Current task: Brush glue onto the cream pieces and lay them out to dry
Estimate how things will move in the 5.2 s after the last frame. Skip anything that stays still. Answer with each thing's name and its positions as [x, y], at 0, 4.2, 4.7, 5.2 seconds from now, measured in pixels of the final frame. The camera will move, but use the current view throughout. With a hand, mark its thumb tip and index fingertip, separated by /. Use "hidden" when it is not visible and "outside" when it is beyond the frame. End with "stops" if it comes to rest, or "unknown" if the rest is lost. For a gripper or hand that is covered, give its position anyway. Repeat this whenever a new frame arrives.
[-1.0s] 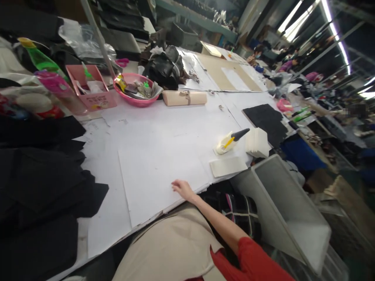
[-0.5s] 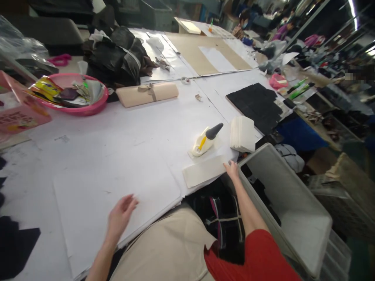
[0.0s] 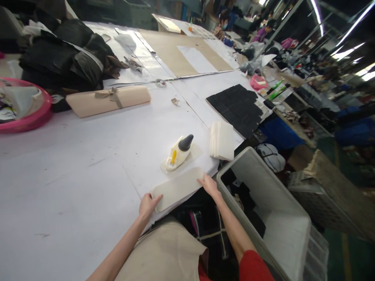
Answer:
stack of long cream pieces: [178, 189] outside hidden hidden
stack of long cream pieces: hidden [196, 210] outside outside
left hand: [162, 194]/[157, 197] [67, 279]/[82, 258] unknown
right hand: [207, 170]/[208, 167] [211, 205]/[209, 186] [93, 230]/[102, 216] [64, 253]/[77, 228]

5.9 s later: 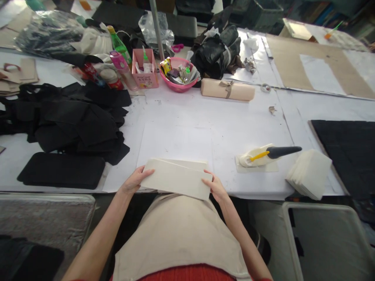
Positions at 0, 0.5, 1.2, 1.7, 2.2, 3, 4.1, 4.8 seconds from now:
stack of long cream pieces: [187, 165] [182, 174] [181, 174] [184, 175] stops
yellow glue brush: [258, 157] [258, 157] [258, 157] [258, 157] [262, 162] [262, 173] [203, 186] [198, 175]
left hand: [155, 170]/[156, 169] [159, 167]/[157, 166] [164, 172]/[160, 165] unknown
right hand: [202, 178]/[204, 171] [204, 170]/[206, 170] [203, 170]/[209, 166] [250, 165]/[250, 164] [259, 159]/[256, 162] [267, 171]/[264, 172] [200, 186]/[202, 185] [198, 175]/[200, 175]

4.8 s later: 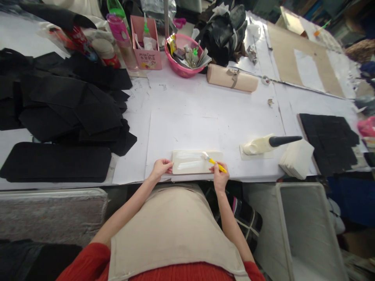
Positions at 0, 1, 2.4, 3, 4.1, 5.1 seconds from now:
yellow glue brush: [215, 163] [224, 167] [220, 178] [236, 178] [202, 165] [238, 180]
right hand: [217, 163]/[216, 163] [223, 169]/[222, 168] [216, 180]/[211, 178] [233, 179]/[231, 178] [205, 168]/[202, 167] [239, 179]/[236, 178]

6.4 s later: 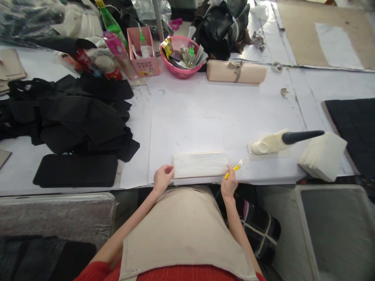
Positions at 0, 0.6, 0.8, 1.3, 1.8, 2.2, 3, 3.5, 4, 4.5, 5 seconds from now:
yellow glue brush: [234, 170] [234, 170] [233, 169] [237, 170] [212, 170] [188, 163] [197, 168] [219, 165] [192, 175] [192, 173] [183, 182]
long cream piece: [200, 165] [200, 165] [201, 165] [181, 142] [175, 143] stops
left hand: [174, 170]/[173, 169] [175, 170]/[175, 168] [176, 167]/[174, 166] [157, 145]/[153, 144] [149, 146]/[147, 146] [176, 168]/[172, 169] [176, 169]/[172, 169] [176, 169]/[172, 169] stops
right hand: [228, 171]/[227, 165] [225, 172]/[225, 165] [225, 172]/[225, 165] [229, 171]/[229, 166] [214, 175]/[212, 166] [192, 163]/[189, 161] [200, 170]/[199, 167] [223, 165]/[220, 164] [198, 178]/[196, 175] [197, 175]/[194, 171] [185, 185]/[181, 183]

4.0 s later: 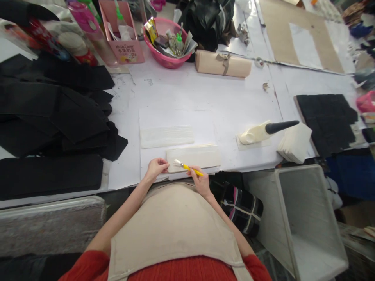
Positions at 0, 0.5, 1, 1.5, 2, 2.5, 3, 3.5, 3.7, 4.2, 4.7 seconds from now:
yellow glue brush: [189, 168] [189, 165] [180, 175] [191, 172] [202, 175] [196, 176] [223, 174] [221, 170] [221, 167] [231, 164] [222, 170]
right hand: [195, 170]/[192, 168] [194, 167]/[191, 164] [182, 178]/[178, 177] [194, 177]/[190, 173] [205, 179]/[200, 175] [196, 180]/[195, 179] [221, 177]/[218, 175] [222, 174]/[219, 170] [221, 171]/[217, 167] [226, 166]/[224, 162] [224, 173]/[222, 168]

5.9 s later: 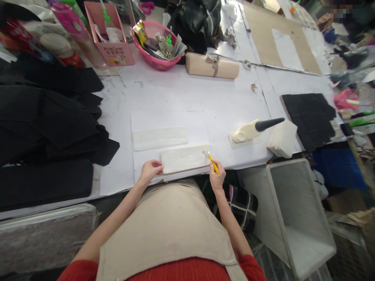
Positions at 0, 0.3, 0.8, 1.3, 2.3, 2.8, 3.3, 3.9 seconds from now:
yellow glue brush: [213, 162] [185, 174] [212, 172] [214, 164] [202, 163] [207, 154] [227, 154] [227, 153]
long cream piece: [187, 158] [187, 158] [187, 158] [187, 158] [187, 158] [189, 155] [163, 112] [158, 118]
left hand: [166, 167]/[162, 165] [165, 167]/[161, 166] [164, 167]/[161, 166] [164, 167]/[162, 165] [164, 167]/[162, 169] [165, 162]/[160, 162] [141, 116]/[135, 116] [136, 121]/[131, 121]
right hand: [210, 164]/[208, 161] [186, 176]/[182, 173] [210, 175]/[207, 172] [212, 165]/[209, 162] [203, 166]/[201, 164] [208, 155]/[207, 153] [228, 154]/[227, 152] [229, 153]/[228, 152]

